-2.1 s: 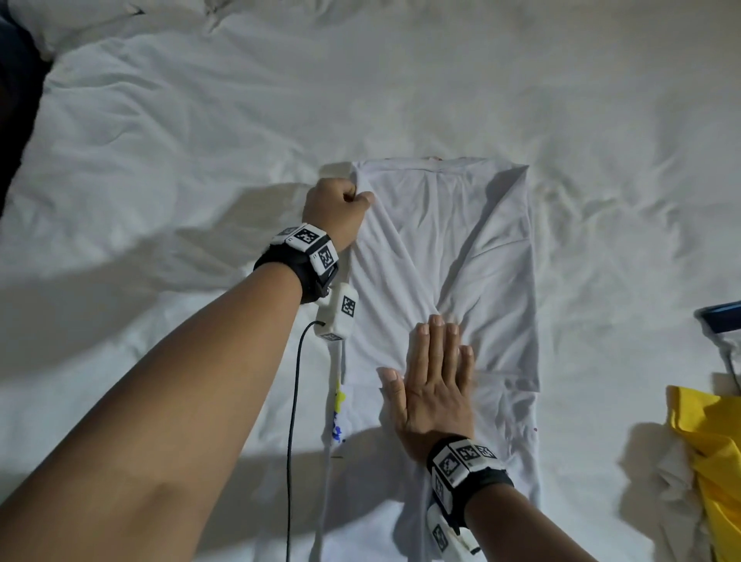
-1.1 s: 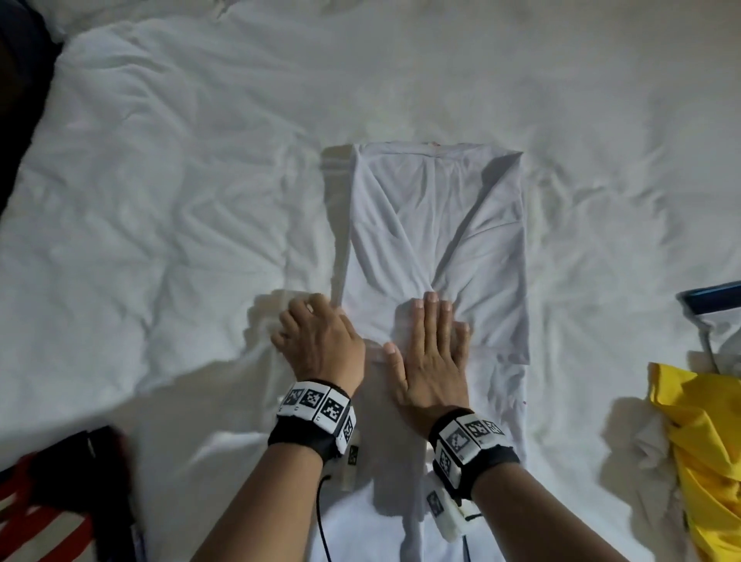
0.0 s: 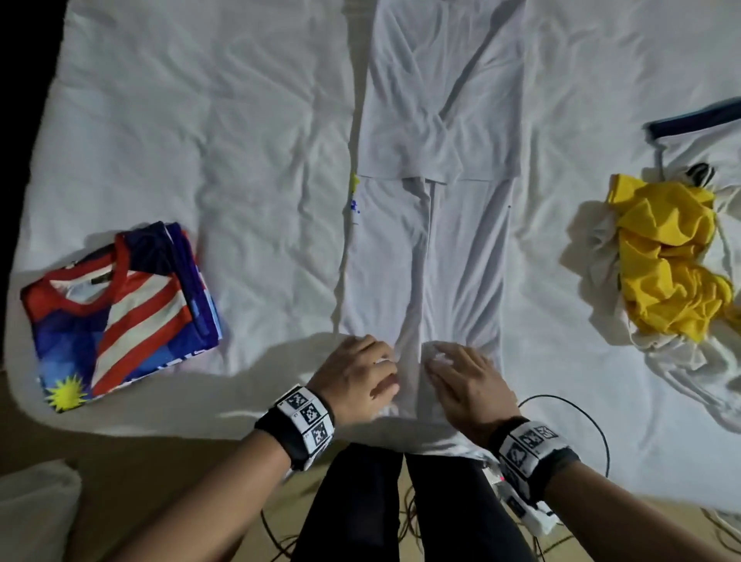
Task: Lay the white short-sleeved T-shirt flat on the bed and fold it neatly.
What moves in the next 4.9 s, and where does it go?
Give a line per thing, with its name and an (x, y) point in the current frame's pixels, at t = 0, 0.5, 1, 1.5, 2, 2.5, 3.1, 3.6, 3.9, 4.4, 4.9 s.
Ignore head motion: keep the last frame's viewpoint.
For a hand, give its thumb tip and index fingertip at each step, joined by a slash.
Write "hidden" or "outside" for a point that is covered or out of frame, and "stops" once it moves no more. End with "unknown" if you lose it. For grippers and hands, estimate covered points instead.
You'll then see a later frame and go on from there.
white T-shirt with Colour Run print: (432, 203) (432, 202) (439, 155) (439, 138) (441, 118) (440, 128) (441, 122) (444, 119) (441, 124) (438, 158) (438, 196)
left hand: (398, 387)/(390, 376) (369, 400)/(378, 380) (372, 188)/(379, 188) (374, 106)/(368, 120) (401, 106)/(392, 74) (375, 136)/(362, 108) (397, 197)/(382, 162) (389, 212)/(372, 170) (385, 248)/(385, 206) (379, 252)/(390, 246) (382, 209)/(374, 218)
right hand: (433, 377)/(430, 367) (444, 390)/(431, 366) (497, 210)/(489, 203) (509, 114)/(513, 113) (482, 102)/(493, 70) (482, 142)/(504, 112) (458, 198)/(477, 166) (486, 215)/(509, 181) (458, 264)/(473, 215) (483, 269)/(469, 263) (508, 222)/(507, 229)

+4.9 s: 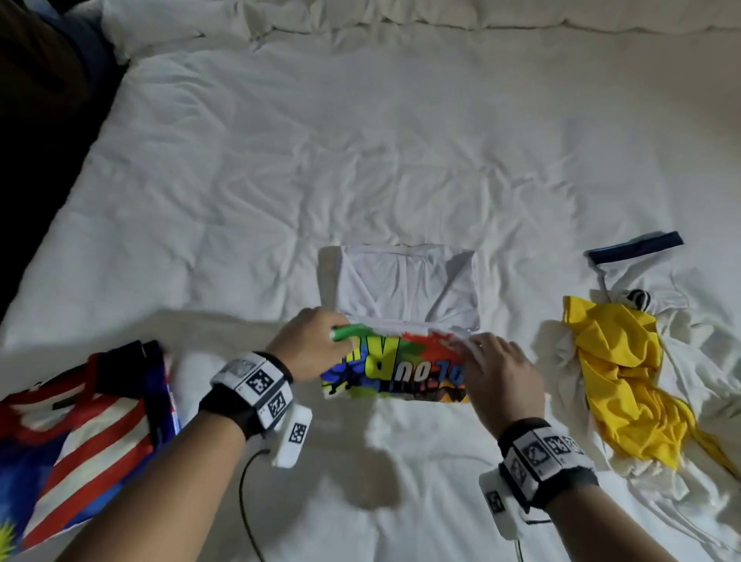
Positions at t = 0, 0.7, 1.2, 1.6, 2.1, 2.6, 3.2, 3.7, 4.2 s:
white T-shirt with Colour Run print: (405, 327) (405, 298) (407, 290) (407, 295) (407, 292) (408, 297) (404, 298) (503, 276) (421, 329)
left hand: (353, 341)/(346, 346) (348, 248)/(343, 249) (340, 239)/(331, 235) (387, 284)/(383, 253) (389, 299)/(379, 263) (361, 317)/(338, 290) (489, 319)/(465, 302) (524, 265)/(517, 273) (354, 343)/(355, 349)
right hand: (471, 353)/(473, 357) (467, 254)/(469, 259) (465, 244)/(486, 233) (414, 285)/(423, 254) (419, 300)/(428, 271) (433, 323)/(446, 295) (480, 343)/(482, 352) (514, 298)/(528, 297) (362, 381)/(358, 369)

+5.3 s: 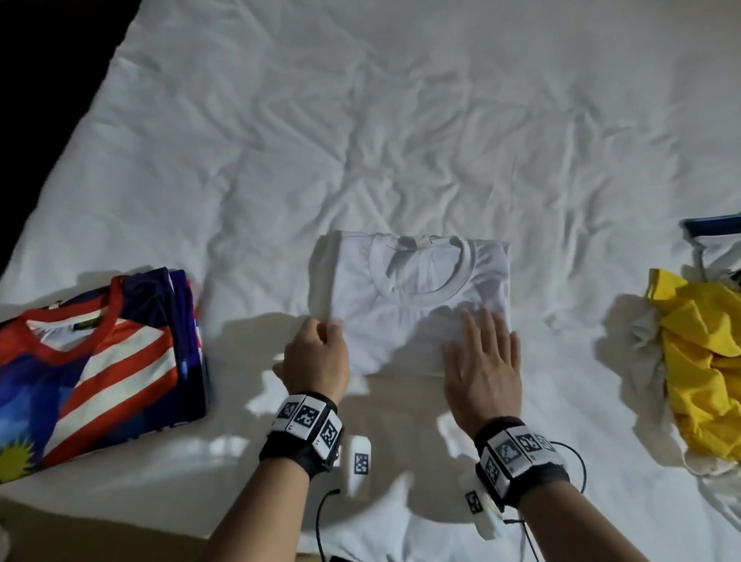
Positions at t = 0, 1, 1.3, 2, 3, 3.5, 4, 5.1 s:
white T-shirt with Colour Run print: (419, 305) (424, 304) (420, 308) (424, 307) (424, 310) (258, 359) outside (58, 374)
left hand: (328, 320)/(330, 338) (393, 292)/(373, 252) (351, 294)/(321, 263) (370, 291)/(343, 251) (355, 335)/(360, 327) (120, 359)/(139, 340) outside (57, 394)/(38, 353)
right hand: (453, 344)/(465, 311) (448, 299)/(469, 262) (464, 311)/(493, 278) (467, 296)/(500, 264) (487, 341)/(483, 315) (365, 334)/(354, 292) (76, 326)/(69, 286) (48, 399)/(86, 334)

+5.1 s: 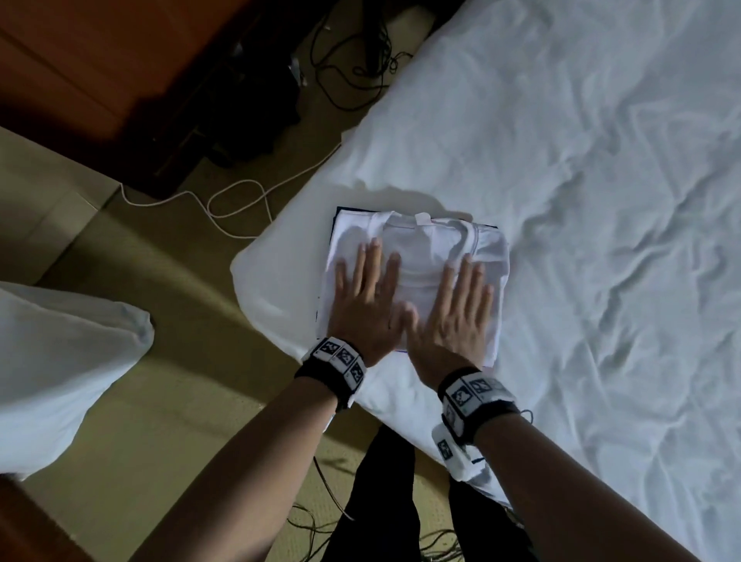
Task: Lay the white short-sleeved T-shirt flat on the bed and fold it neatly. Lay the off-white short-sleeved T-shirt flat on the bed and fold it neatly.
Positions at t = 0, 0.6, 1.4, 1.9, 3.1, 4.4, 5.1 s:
white T-shirt with Colour Run print: (415, 284) (413, 284) (412, 284) (440, 303) hidden hidden hidden
left hand: (406, 299)/(391, 255) (348, 274)/(327, 238) (380, 297)/(360, 255) (551, 299)/(534, 287) outside unknown
right hand: (412, 304)/(454, 265) (407, 304)/(452, 269) (420, 315)/(455, 284) (652, 351)/(645, 322) outside unknown

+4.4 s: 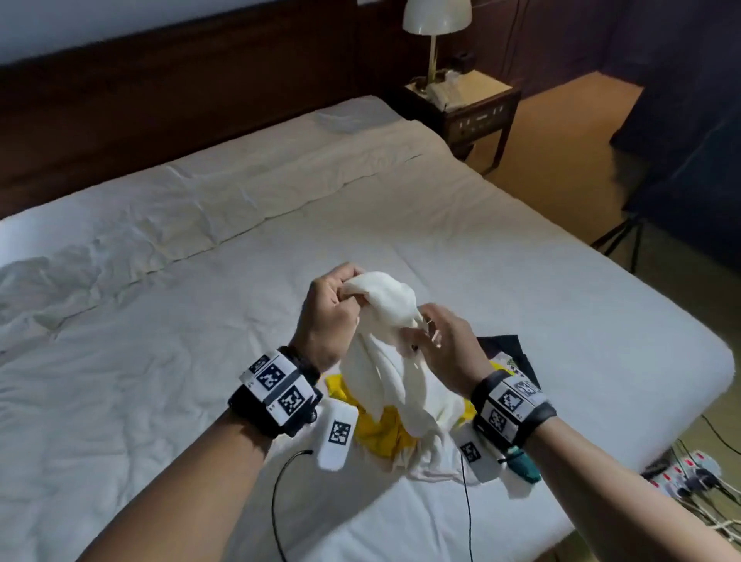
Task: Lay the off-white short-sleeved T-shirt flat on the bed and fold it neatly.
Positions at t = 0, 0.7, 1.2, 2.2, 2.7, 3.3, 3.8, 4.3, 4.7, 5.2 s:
off-white T-shirt: (388, 353) (62, 481) outside outside outside outside outside (63, 554) outside outside
left hand: (357, 301)/(375, 295) outside outside outside outside outside outside outside outside outside
right hand: (410, 331)/(413, 328) outside/(25, 368) outside (16, 450)/(44, 449) (24, 484)/(74, 485) (110, 451)/(160, 451) (142, 460)/(109, 461) (165, 424)/(178, 423) (113, 453)/(115, 448) (25, 467)/(33, 466)

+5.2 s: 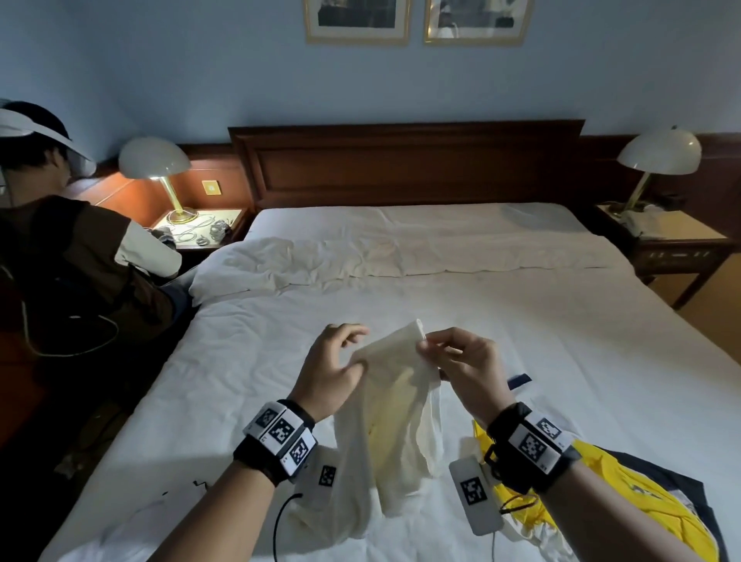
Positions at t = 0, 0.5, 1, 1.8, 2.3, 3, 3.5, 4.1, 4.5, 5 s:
off-white T-shirt: (388, 429) (386, 443) (351, 446) (321, 434) (341, 441) (374, 303) (373, 291) (370, 430) (370, 453) (369, 460)
left hand: (360, 365)/(371, 339) (398, 348)/(393, 356) (357, 383)/(366, 333) (274, 346)/(263, 360) (297, 389)/(291, 395) (308, 220)/(311, 222) (300, 296)/(314, 283) outside outside outside
right hand: (422, 346)/(423, 347) (400, 381)/(409, 372) (369, 356)/(386, 371) (392, 389)/(402, 392) (403, 406)/(422, 412) (412, 214)/(428, 222) (425, 281)/(430, 278) outside/(423, 555) outside outside

